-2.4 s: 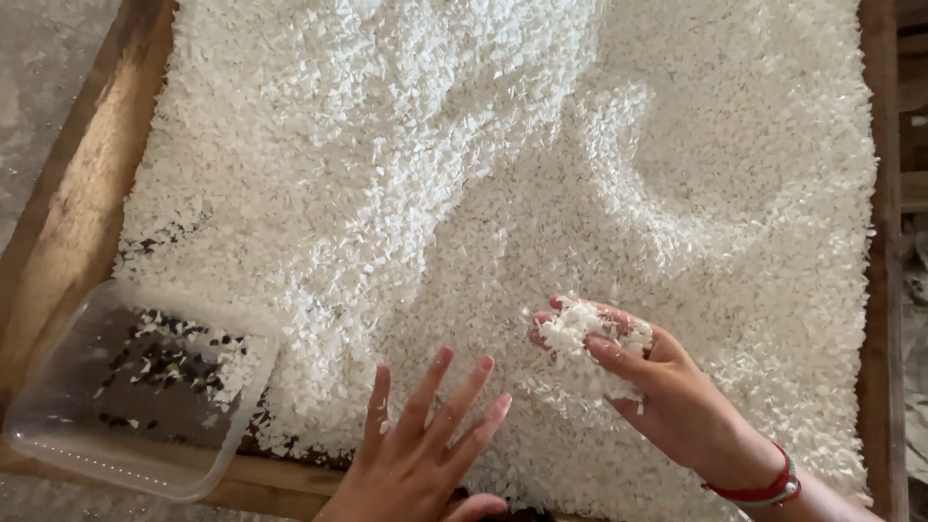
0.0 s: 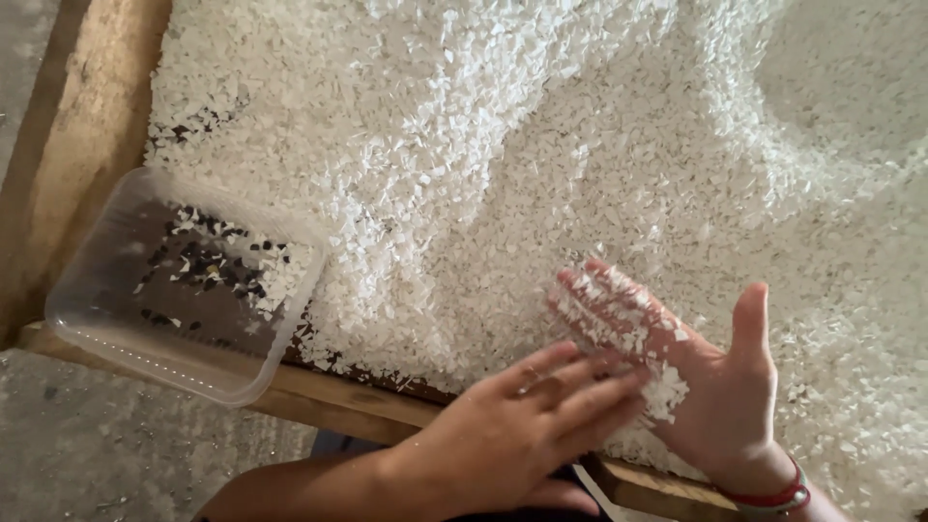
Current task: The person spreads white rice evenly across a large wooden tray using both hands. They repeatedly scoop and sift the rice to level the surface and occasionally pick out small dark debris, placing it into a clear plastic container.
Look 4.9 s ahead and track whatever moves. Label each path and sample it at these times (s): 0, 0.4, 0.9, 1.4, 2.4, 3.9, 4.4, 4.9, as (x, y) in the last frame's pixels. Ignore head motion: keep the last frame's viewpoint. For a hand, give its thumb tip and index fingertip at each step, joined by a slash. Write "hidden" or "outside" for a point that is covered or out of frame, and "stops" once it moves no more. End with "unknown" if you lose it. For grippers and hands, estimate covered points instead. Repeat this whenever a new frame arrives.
white rice: (551, 188) (585, 139) (601, 57) (601, 57) outside (610, 47) (628, 58) (606, 34)
left hand: (605, 512)/(647, 396) (549, 390)/(550, 310) (537, 342)/(542, 332) (508, 323)/(533, 322) (530, 321)/(552, 295) (576, 338)/(602, 315) (564, 349)/(563, 336) (559, 354)/(560, 338)
right hand: (763, 284)/(591, 274) (771, 262)/(673, 222) outside outside outside (752, 272)/(841, 177) (754, 277)/(718, 234) (762, 261)/(745, 235)

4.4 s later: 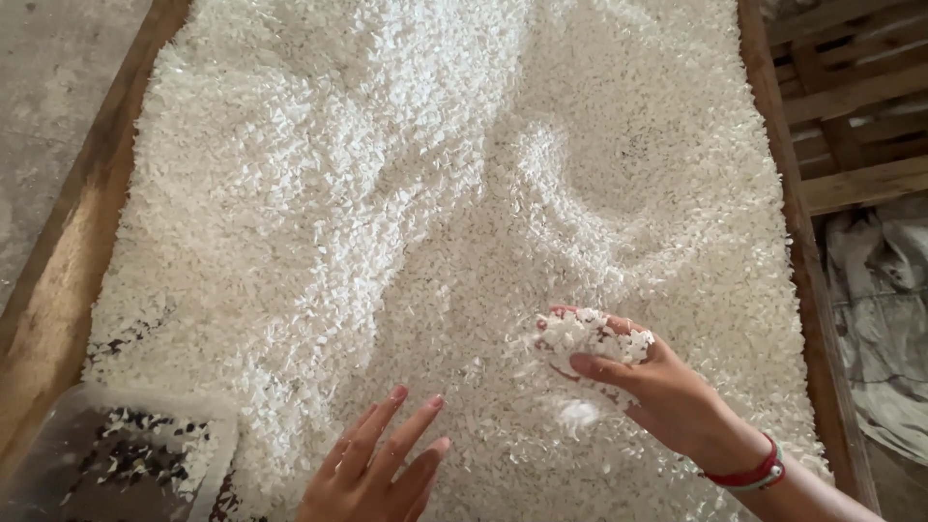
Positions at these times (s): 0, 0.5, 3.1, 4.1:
white rice: (450, 225) (441, 206) outside (370, 63)
left hand: (441, 460)/(440, 449) (446, 465)/(445, 451) (74, 87)/(99, 82) (198, 85)/(241, 88)
right hand: (581, 362)/(561, 330) (599, 344)/(584, 326) (59, 164)/(110, 158) (202, 102)/(218, 95)

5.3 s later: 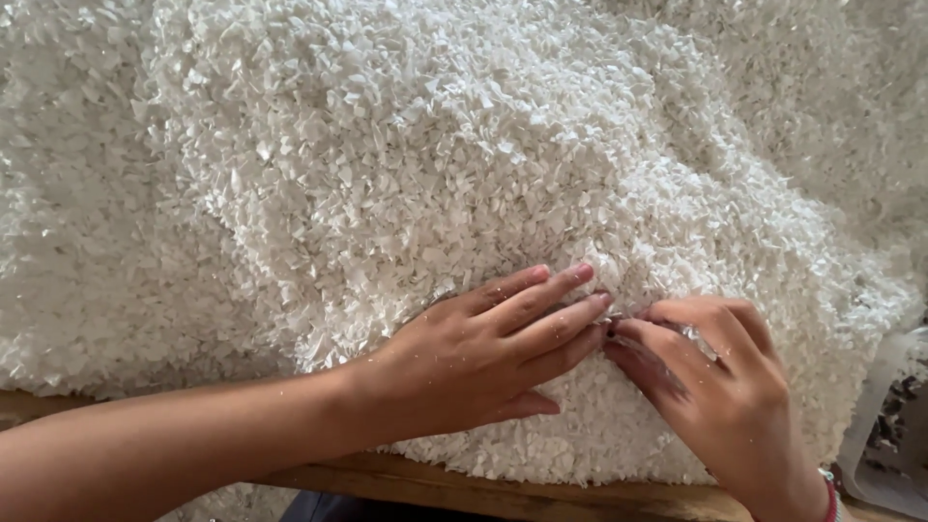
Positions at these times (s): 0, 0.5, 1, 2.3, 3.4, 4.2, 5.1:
white rice: (450, 196) (476, 192) (476, 192) (476, 266) (457, 260) (446, 265) (436, 247)
left hand: (563, 413)/(610, 325) (563, 417)/(609, 327) (565, 427)/(621, 354) (625, 155)/(683, 131) (468, 478)/(513, 449) (472, 479)/(499, 446) (550, 326)/(568, 358)
right hand: (611, 350)/(629, 326) (636, 360)/(648, 348) unknown

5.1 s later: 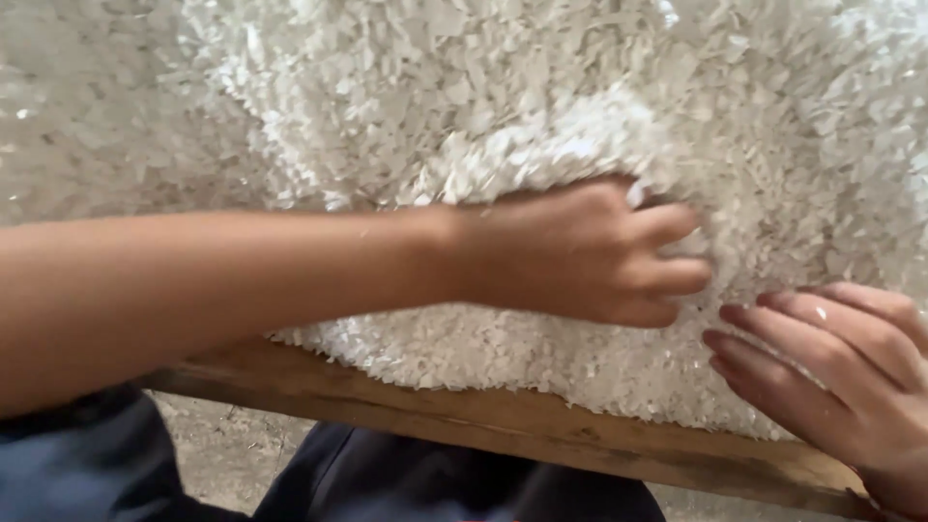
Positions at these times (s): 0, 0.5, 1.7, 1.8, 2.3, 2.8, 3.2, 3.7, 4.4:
white rice: (493, 145) (447, 237) (352, 132) (357, 138) (317, 123) (311, 106) (310, 94) outside (505, 40)
left hand: (656, 243)/(675, 283) (726, 149)/(767, 168) (373, 330)/(459, 324) (380, 369)/(458, 319) (316, 278)/(374, 310) (337, 306)/(337, 306) (332, 360)/(339, 331) (307, 383)/(336, 353) (312, 275)/(347, 287)
right hand: (712, 355)/(707, 336) (554, 397)/(493, 351) (587, 255)/(495, 234) (618, 287)/(484, 274) (451, 351)/(405, 329) (447, 338)/(429, 328) (419, 344)/(411, 315) (501, 331)/(513, 333) (423, 367)/(405, 353)

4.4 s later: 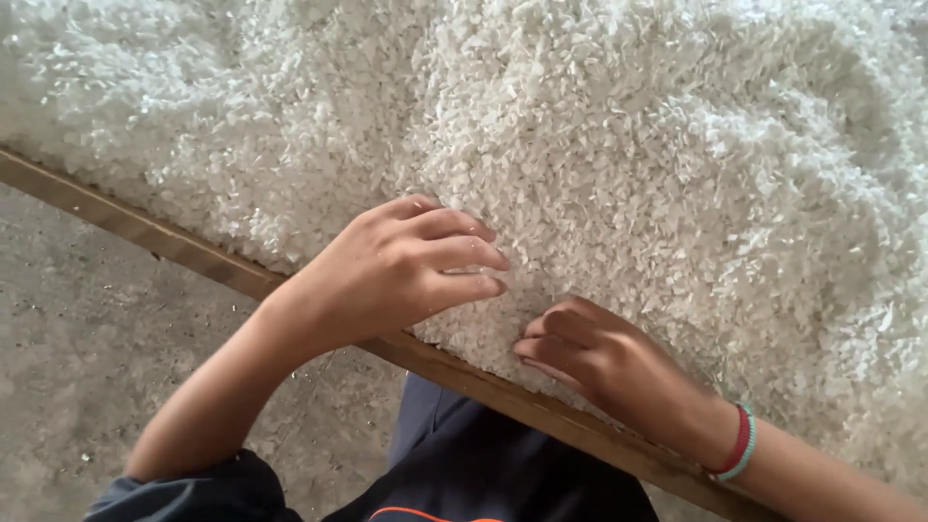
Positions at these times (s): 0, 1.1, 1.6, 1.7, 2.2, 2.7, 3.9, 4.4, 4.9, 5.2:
white rice: (536, 160) (536, 160) (536, 160) (536, 160) (536, 160) (757, 231) (805, 257) (764, 251) (723, 238) (755, 226)
left hand: (466, 280)/(496, 288) (358, 207)/(376, 205) unknown
right hand: (529, 363)/(515, 351) outside outside outside outside outside outside outside outside outside

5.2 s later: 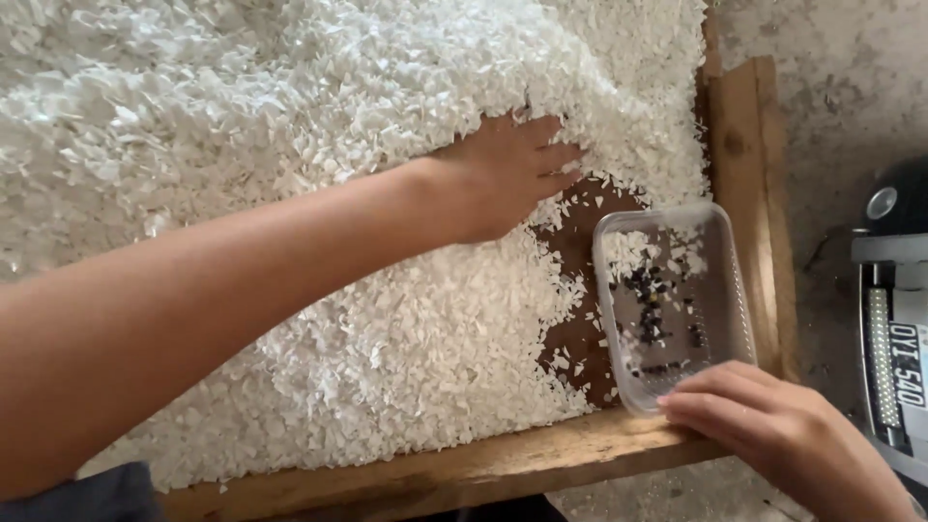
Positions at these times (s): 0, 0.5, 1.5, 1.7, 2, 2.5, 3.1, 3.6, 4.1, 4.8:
white rice: (348, 160) (312, 199) (318, 188) (286, 168) (236, 142) (222, 121) (198, 96) (198, 96) (154, 121) (203, 150)
left hand: (511, 194)/(574, 180) (427, 318)/(517, 261) (437, 246)/(443, 256) (428, 235)/(439, 219) (242, 240)/(295, 208) (156, 331)/(221, 224) outside outside outside outside
right hand: (675, 472)/(661, 412) (720, 387)/(702, 355) (690, 414)/(660, 399) (602, 360)/(578, 346) (461, 360)/(441, 291) (378, 365)/(352, 307) (273, 445)/(156, 413) outside outside outside

